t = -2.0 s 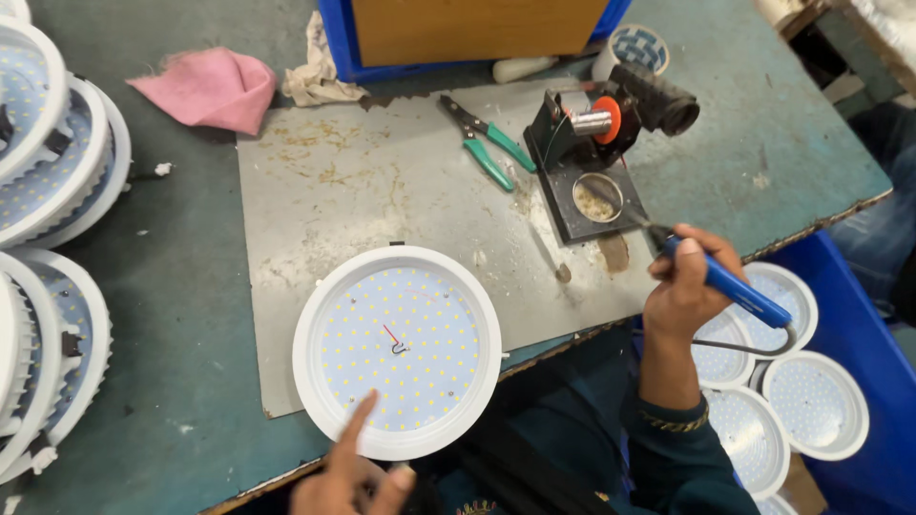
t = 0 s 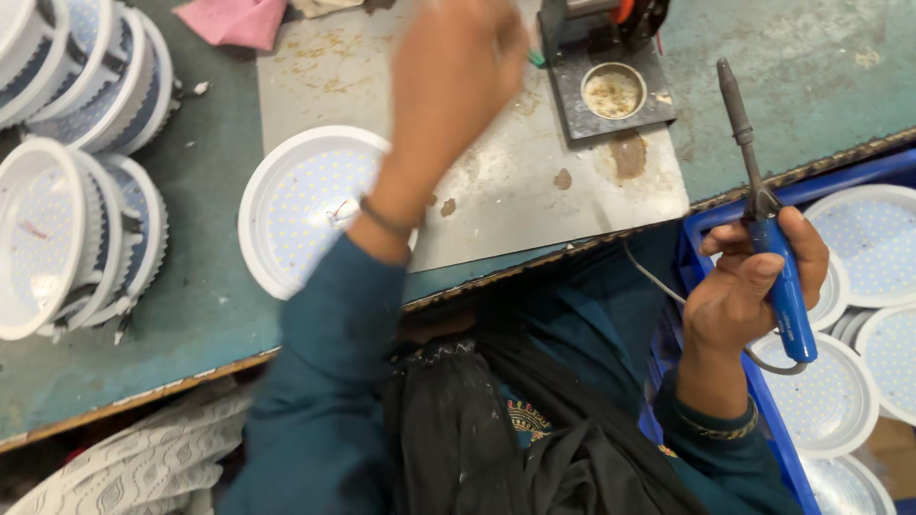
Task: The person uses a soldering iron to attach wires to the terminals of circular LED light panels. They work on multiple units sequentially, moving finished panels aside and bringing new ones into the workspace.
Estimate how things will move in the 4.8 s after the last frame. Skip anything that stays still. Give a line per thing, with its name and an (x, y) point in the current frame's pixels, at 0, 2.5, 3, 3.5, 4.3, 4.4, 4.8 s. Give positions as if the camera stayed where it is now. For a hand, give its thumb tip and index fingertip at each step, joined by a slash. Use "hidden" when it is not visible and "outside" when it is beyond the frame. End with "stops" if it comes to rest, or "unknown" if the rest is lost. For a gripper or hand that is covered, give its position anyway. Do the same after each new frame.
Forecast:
blue soldering iron: (770, 243) (685, 102) (688, 99) (754, 155) (739, 214) (759, 210) (684, 221)
round white LED panel: (329, 215) (329, 215) (329, 215) (329, 215) (329, 215) (329, 215) (356, 237)
right hand: (771, 265)/(785, 221) (702, 85)/(686, 53) (698, 91)/(686, 58) (789, 166)/(772, 125) (770, 234)/(754, 186) (772, 239)/(766, 189) (707, 258)/(700, 222)

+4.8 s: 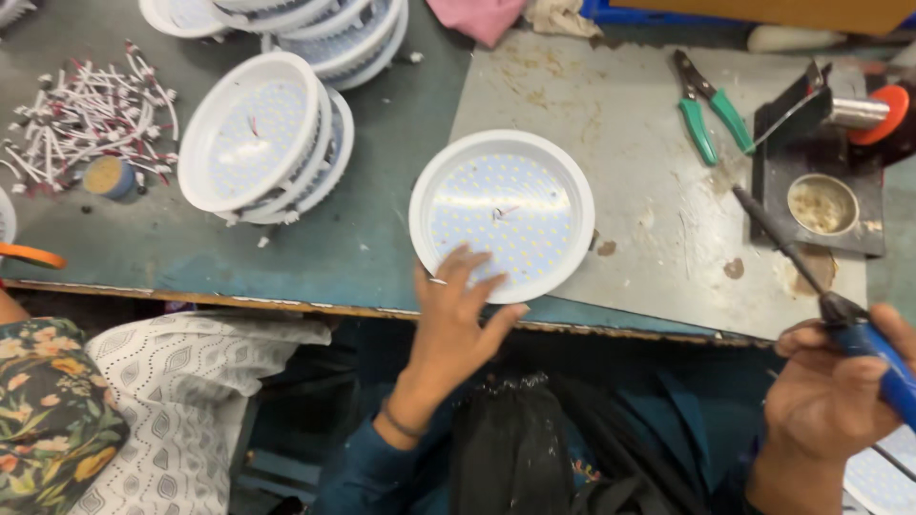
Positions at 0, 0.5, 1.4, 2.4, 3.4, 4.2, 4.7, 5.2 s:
blue soldering iron: (847, 323) (654, 276) (622, 273) (759, 318) (690, 310) (692, 303) (699, 303) (689, 307)
round white LED panel: (501, 216) (540, 260) (536, 262) (539, 262) stops
left hand: (514, 308)/(503, 279) (522, 330)/(525, 295) (540, 278)/(536, 269) (533, 269)/(525, 269) stops
right hand: (865, 370)/(863, 331) (625, 292)/(647, 257) (599, 304)/(607, 265) (742, 351)/(769, 312) (684, 297)/(675, 293) (686, 289)/(675, 289) (693, 289)/(683, 290) (677, 291)/(672, 291)

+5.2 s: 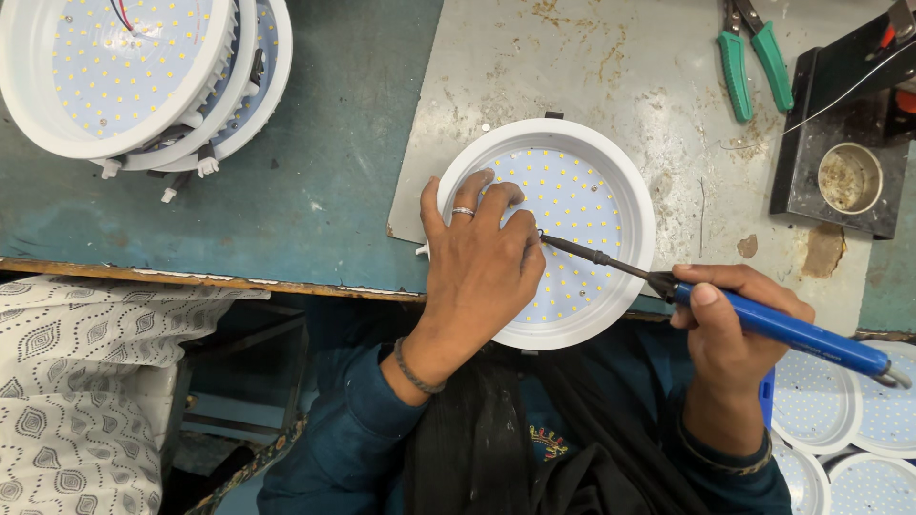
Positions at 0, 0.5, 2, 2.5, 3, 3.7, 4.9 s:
blue soldering iron: (710, 299) (723, 300) (800, 183) (783, 206) (750, 239) (707, 270) (794, 250)
stack of round white LED panels: (137, 51) (137, 51) (137, 51) (137, 51) outside (405, 267) (599, 230)
right hand: (703, 282)/(688, 275) (727, 285)/(705, 278) (822, 262)/(770, 244) (782, 284)/(742, 237) (762, 297)/(712, 265) (705, 301)/(723, 235) (677, 286)/(806, 244)

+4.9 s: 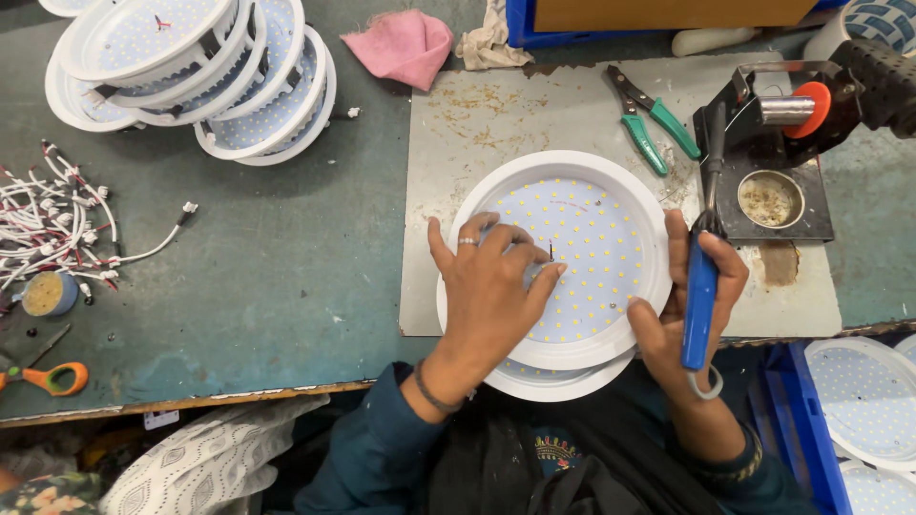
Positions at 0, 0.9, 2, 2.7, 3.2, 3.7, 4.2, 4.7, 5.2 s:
blue soldering iron: (704, 250) (710, 254) (703, 255) (705, 255) (707, 245) (703, 244) (705, 242) (716, 240) (853, 279)
pink cloth: (401, 47) (427, 36) (503, 217) (421, 137) (374, 157) stops
left hand: (558, 271)/(541, 262) (460, 74)/(443, 45) (546, 259)/(542, 250) (497, 174)/(484, 165) (544, 280)/(528, 275) (547, 293)/(547, 285) (547, 294)/(541, 288) (535, 287)/(526, 286) (528, 284)/(517, 288)
right hand: (635, 303)/(703, 243) (643, 296)/(710, 242) (638, 304)/(702, 252) (643, 302)/(703, 250) (643, 301)/(704, 247) (639, 299)/(700, 241) (641, 298)/(699, 243) (654, 295)/(727, 243) (863, 344)/outside

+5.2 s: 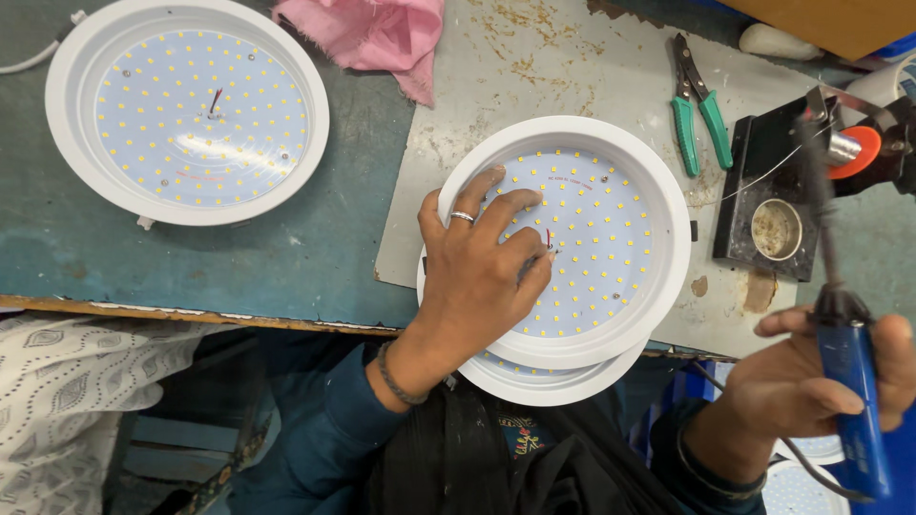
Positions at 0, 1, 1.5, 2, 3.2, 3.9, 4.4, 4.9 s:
blue soldering iron: (842, 329) (751, 348) (780, 339) (760, 326) (794, 211) (840, 270) (839, 369) (781, 409)
stack of round white LED panels: (558, 255) (553, 258) (553, 256) (550, 254) (560, 252) (622, 287) (657, 291) (636, 286)
left hand: (544, 255)/(530, 256) (539, 258)/(530, 253) (541, 257)/(534, 250) (538, 256)/(534, 245) (514, 334)/(521, 289) (494, 229)/(489, 165) (659, 154)/(639, 123) (521, 304)/(495, 219)
right hand: (841, 389)/(893, 325) (721, 334)/(805, 315) (780, 335)/(850, 332) (751, 322)/(814, 318) (792, 242)/(820, 182) (734, 298)/(858, 259) (721, 364)/(864, 364) (680, 397)/(781, 394)

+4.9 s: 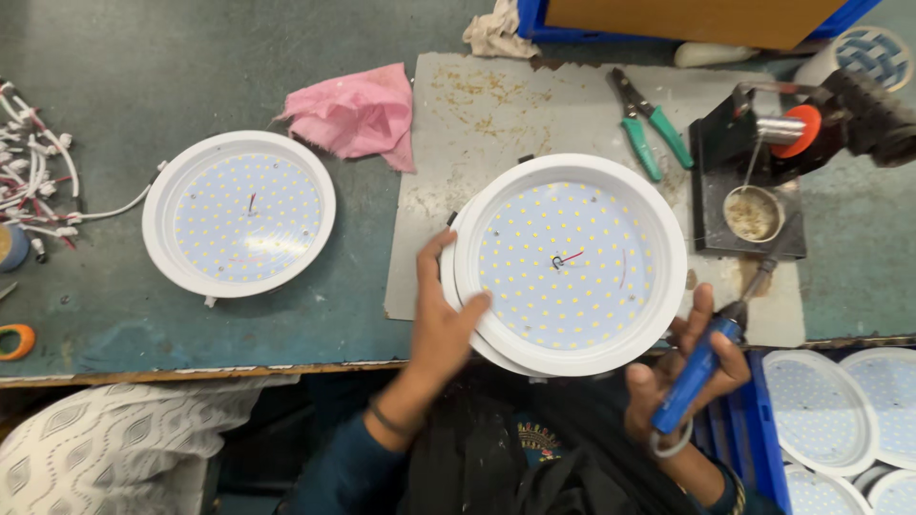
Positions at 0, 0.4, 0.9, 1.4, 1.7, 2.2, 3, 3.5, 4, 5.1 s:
blue soldering iron: (716, 346) (702, 226) (634, 243) (629, 285) (629, 285) (622, 274) (706, 284) (667, 296) (646, 299) (674, 293)
stack of round white LED panels: (567, 265) (508, 242) (507, 236) (513, 246) (513, 247) (508, 243) (500, 241) (495, 243) stops
left hand: (482, 300)/(450, 237) (464, 175)/(514, 138) (488, 265)/(497, 256) (502, 269)/(495, 259) (503, 257)/(491, 256) (505, 266)/(498, 257) (485, 255)/(482, 256) stops
right hand: (631, 355)/(711, 331) (620, 264)/(700, 216) (581, 287)/(625, 248) (578, 316)/(613, 296) (579, 315)/(613, 294) (576, 309)/(609, 283) (718, 317)/(750, 275) (672, 287)/(686, 274) (642, 292)/(684, 272) (683, 282)/(718, 268)

